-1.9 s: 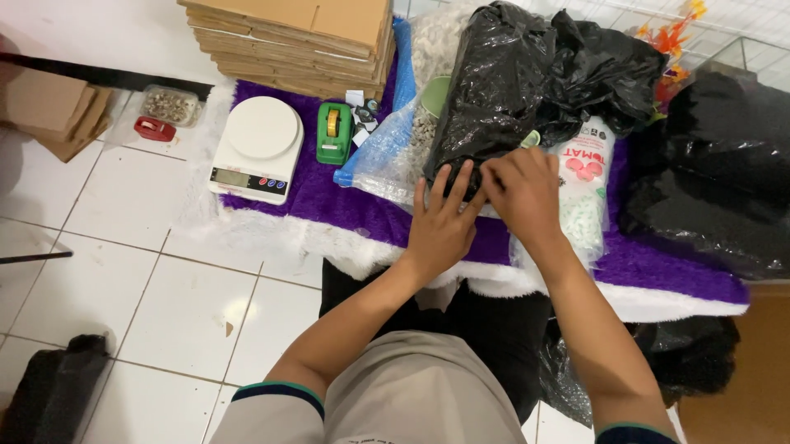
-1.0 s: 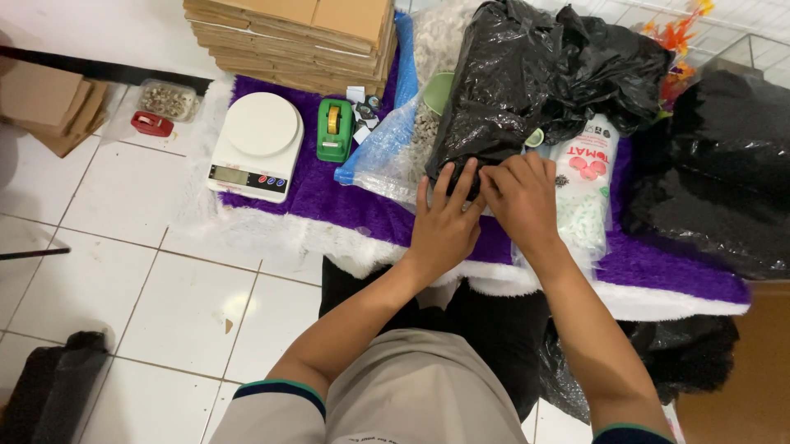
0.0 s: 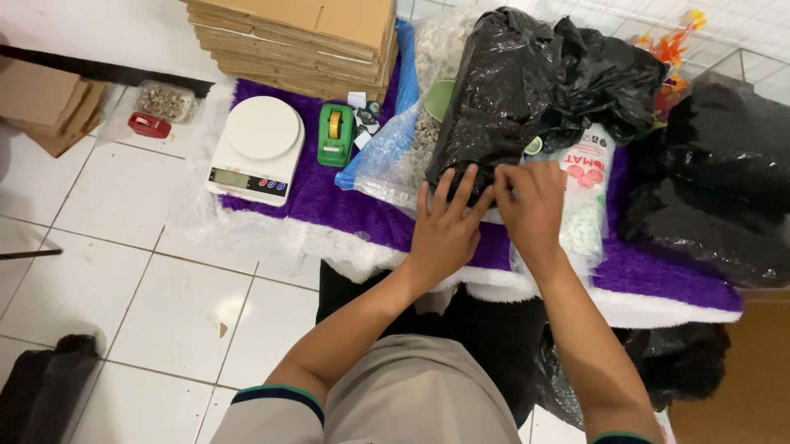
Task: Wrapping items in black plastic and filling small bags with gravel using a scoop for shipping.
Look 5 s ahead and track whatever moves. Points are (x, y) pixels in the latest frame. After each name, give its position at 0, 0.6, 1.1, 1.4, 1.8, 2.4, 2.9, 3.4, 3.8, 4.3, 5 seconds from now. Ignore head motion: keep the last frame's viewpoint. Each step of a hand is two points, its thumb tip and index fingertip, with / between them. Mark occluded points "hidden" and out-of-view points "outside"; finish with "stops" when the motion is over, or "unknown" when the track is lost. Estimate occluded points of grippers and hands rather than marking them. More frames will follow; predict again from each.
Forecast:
left hand: (471, 217)/(492, 186) (473, 218)/(488, 197) (473, 217)/(490, 189) (473, 220)/(488, 197) (473, 220)/(487, 198) (476, 222)/(488, 196) (479, 224)/(488, 194) (476, 223)/(496, 189) (483, 184)/(444, 135) (480, 176)/(440, 130) (478, 140)/(447, 116)
right hand: (496, 171)/(498, 173) (485, 182)/(486, 180) (488, 166)/(496, 166) (480, 174)/(485, 176) (481, 180)/(485, 180) (486, 181)/(489, 181) (482, 189)/(483, 187) (499, 205)/(494, 185) (487, 172)/(534, 153) (485, 170)/(520, 151) (538, 152)/(523, 154)

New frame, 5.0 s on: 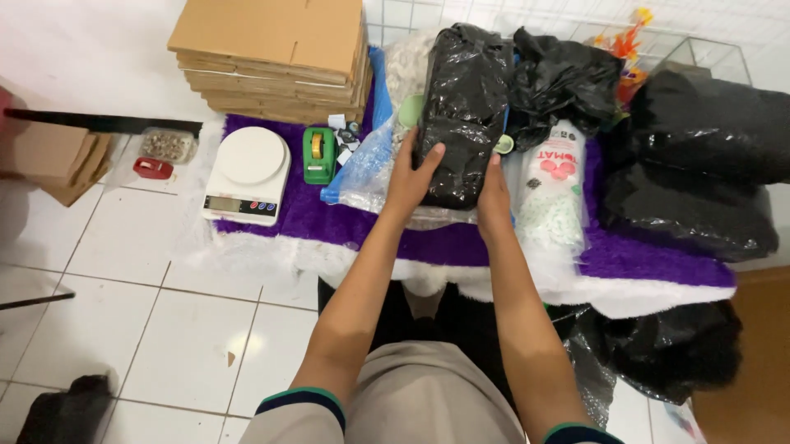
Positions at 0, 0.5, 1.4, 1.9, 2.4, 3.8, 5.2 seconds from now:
black plastic-wrapped package: (463, 117) (478, 150) (470, 164) (465, 162) (466, 157) (465, 158) (455, 164)
left hand: (445, 142)/(417, 126) (464, 186)/(431, 139) (435, 184)/(425, 157) (443, 183)/(424, 156) (482, 177)/(487, 161) (483, 170)/(478, 163) (432, 151)/(412, 149)
right hand: (499, 146)/(490, 152) (522, 137)/(517, 146) (514, 183)/(500, 168) (492, 182)/(494, 174) (514, 171)/(516, 158) (494, 177)/(498, 172) (485, 160)/(491, 163)

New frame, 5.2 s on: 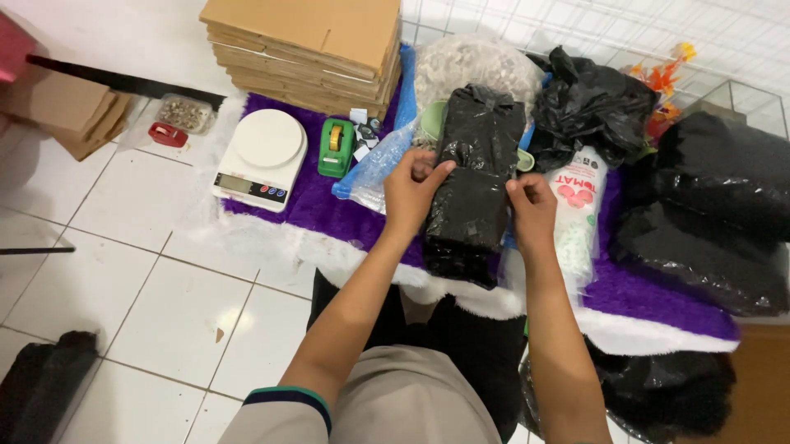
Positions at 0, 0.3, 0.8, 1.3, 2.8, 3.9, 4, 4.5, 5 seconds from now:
black plastic-wrapped package: (475, 183) (479, 193) (484, 184) (487, 174) (487, 172) (487, 170) (487, 169) stops
left hand: (454, 167)/(433, 161) (440, 185)/(440, 181) (455, 258)/(458, 248) (469, 249)/(466, 246) (472, 244)/(474, 239) (476, 238)/(474, 230) (478, 239)/(476, 229) (477, 234)/(482, 226) (475, 229)/(479, 227)
right hand: (507, 182)/(513, 186) (511, 191)/(516, 190) (516, 189)/(524, 187) (493, 215)/(495, 209) (497, 173)/(497, 172) (493, 186)/(492, 179) (492, 184)/(493, 180) (495, 181)/(493, 176) (490, 211)/(495, 189)

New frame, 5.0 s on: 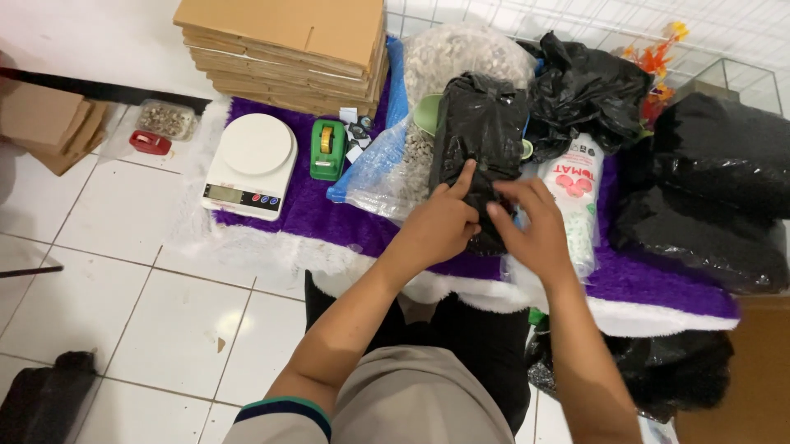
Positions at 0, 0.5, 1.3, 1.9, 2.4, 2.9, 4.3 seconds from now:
right hand: (486, 207)/(491, 184) (505, 221)/(505, 226) (336, 154)/(339, 153) (326, 161)/(335, 158) (328, 159)/(334, 157) (327, 162)/(330, 160) (331, 177)/(348, 163)

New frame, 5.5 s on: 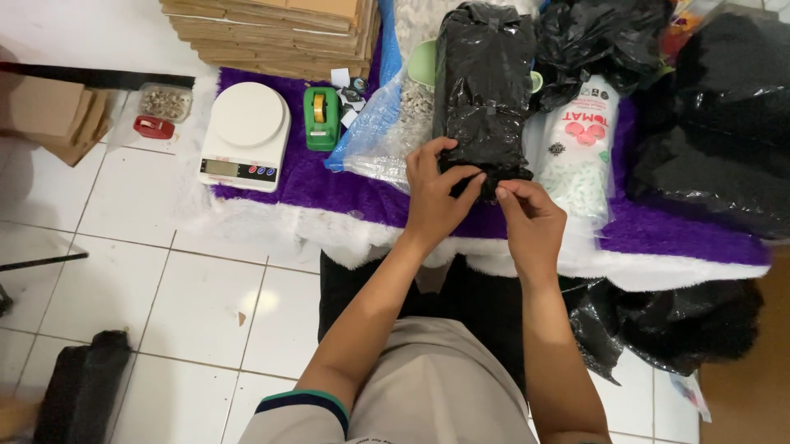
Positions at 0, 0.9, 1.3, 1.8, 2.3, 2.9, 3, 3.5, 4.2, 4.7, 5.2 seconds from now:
black plastic-wrapped package: (484, 99) (485, 98) (484, 99) (485, 101) (470, 97) (461, 96) (463, 97) (463, 97) (481, 97) (492, 94) (491, 94)
left hand: (483, 173)/(476, 176) (480, 172)/(476, 173) (481, 171)/(477, 173) (481, 171)/(475, 174) (445, 170)/(445, 164) (418, 163)/(419, 167) (421, 157)/(423, 160) (421, 172)/(426, 172) (466, 170)/(461, 163) (477, 164)/(472, 172) (479, 166)/(473, 155)
right hand: (502, 190)/(502, 187) (492, 178)/(500, 176) (509, 122)/(512, 121) (531, 109)/(528, 107) (543, 109)/(537, 111) (504, 109)/(497, 110) (500, 110)/(492, 109) (496, 110)/(493, 110) (546, 137)/(561, 133) (496, 170)/(508, 168) (469, 201)/(477, 173)

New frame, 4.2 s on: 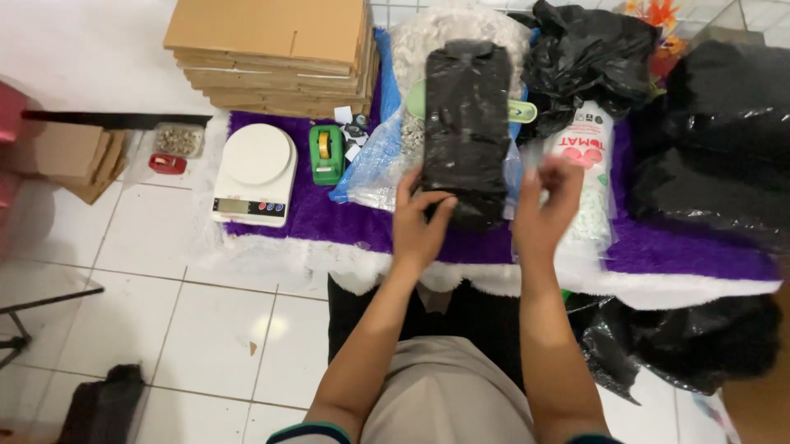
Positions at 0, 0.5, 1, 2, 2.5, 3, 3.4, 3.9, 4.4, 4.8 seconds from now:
left hand: (456, 200)/(451, 194) (465, 195)/(461, 202) (468, 196)/(461, 187) (323, 165)/(321, 164) (321, 162)/(323, 162) (330, 172)/(329, 168) (329, 176)/(311, 157) (333, 177)/(322, 163) stops
right hand: (529, 167)/(543, 164) (484, 200)/(494, 197) (460, 229)/(466, 203) stops

